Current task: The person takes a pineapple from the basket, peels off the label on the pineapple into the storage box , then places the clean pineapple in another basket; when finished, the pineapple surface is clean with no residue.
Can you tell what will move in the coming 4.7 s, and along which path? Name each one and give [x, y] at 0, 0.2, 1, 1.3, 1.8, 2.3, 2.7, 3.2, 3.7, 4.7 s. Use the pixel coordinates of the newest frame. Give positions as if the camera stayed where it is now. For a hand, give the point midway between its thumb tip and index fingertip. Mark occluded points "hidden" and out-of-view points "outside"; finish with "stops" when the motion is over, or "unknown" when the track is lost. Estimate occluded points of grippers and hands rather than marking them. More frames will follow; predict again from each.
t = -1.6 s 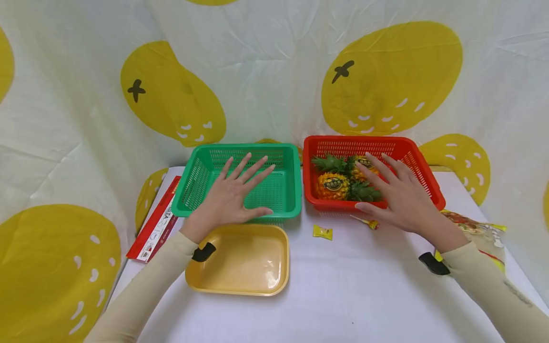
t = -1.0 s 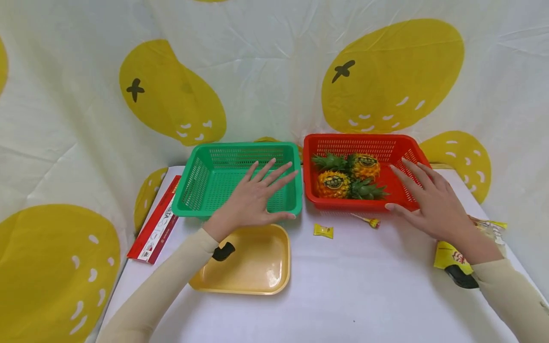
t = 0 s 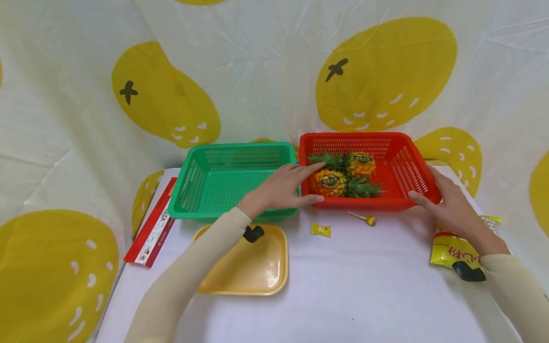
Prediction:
small pineapple: [338, 187] [338, 187] [338, 187] [343, 184] [343, 186] [342, 186] [343, 187] [342, 187] [341, 186] [343, 177]
left hand: [329, 181] [334, 180] [350, 176] [346, 179] [346, 184] [343, 184] [344, 185] [344, 185] [343, 184] [344, 175]

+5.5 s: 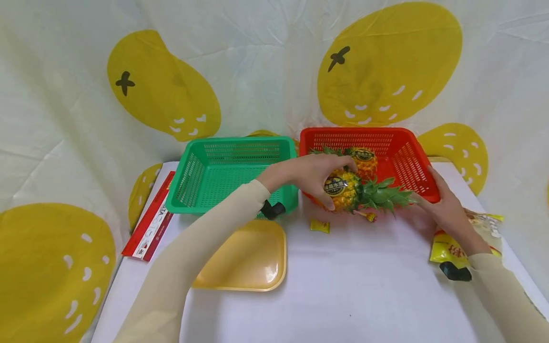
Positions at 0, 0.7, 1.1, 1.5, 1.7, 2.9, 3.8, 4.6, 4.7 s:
small pineapple: [350, 192] [351, 222] [347, 239] [347, 250] [349, 253] [349, 257] stops
black and gold oval label: [335, 186] [334, 215] [331, 231] [332, 243] [333, 245] stops
left hand: [352, 191] [352, 220] [348, 236] [347, 248] [347, 251] stops
right hand: [428, 179] [429, 180] [429, 180] [428, 181] [428, 181] [429, 180] [404, 189] [366, 234] [363, 237]

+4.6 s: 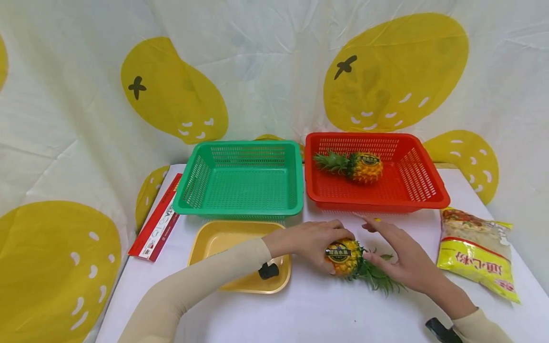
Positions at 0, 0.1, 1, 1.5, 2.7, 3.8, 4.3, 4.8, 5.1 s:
black and gold oval label: [339, 252] [339, 253] [338, 253] [340, 252] [336, 250] [286, 243] [272, 253] [271, 257] [268, 259]
left hand: [351, 257] [351, 257] [351, 257] [354, 257] [345, 245] [292, 236] [279, 246] [278, 250] [276, 251]
right hand: [371, 238] [367, 242] [360, 258] stops

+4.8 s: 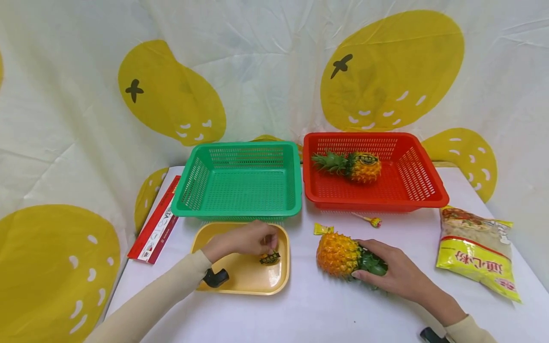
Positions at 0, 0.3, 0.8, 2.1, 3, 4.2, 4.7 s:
left hand: [277, 251] [274, 252] [269, 252] [353, 258] [358, 260] stops
right hand: [361, 258] [361, 258] [361, 258] [361, 259] [361, 258] [434, 184] [437, 184]

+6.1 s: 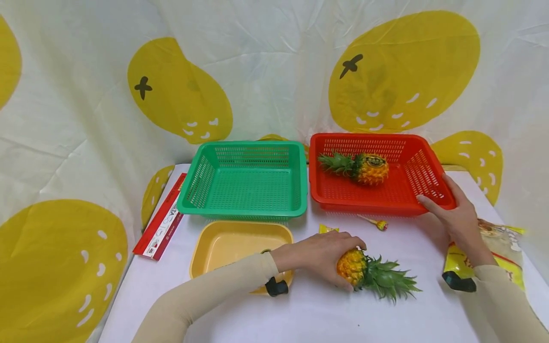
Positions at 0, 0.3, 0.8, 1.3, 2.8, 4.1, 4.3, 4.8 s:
small pineapple: [358, 270] [357, 270] [354, 257] [337, 226] [257, 161] [255, 171] stops
left hand: [365, 271] [363, 270] [358, 257] [340, 226] [258, 160] [257, 169] [263, 164] [303, 157]

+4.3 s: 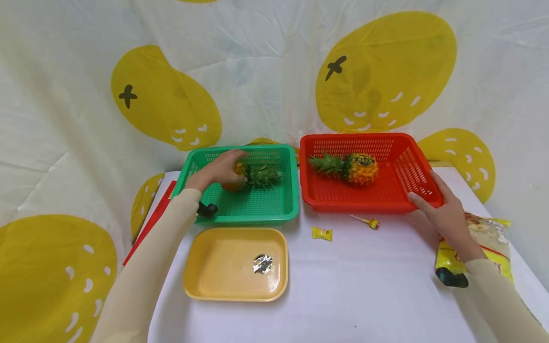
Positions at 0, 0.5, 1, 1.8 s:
left hand: [254, 168] [293, 159] [330, 157] [354, 158]

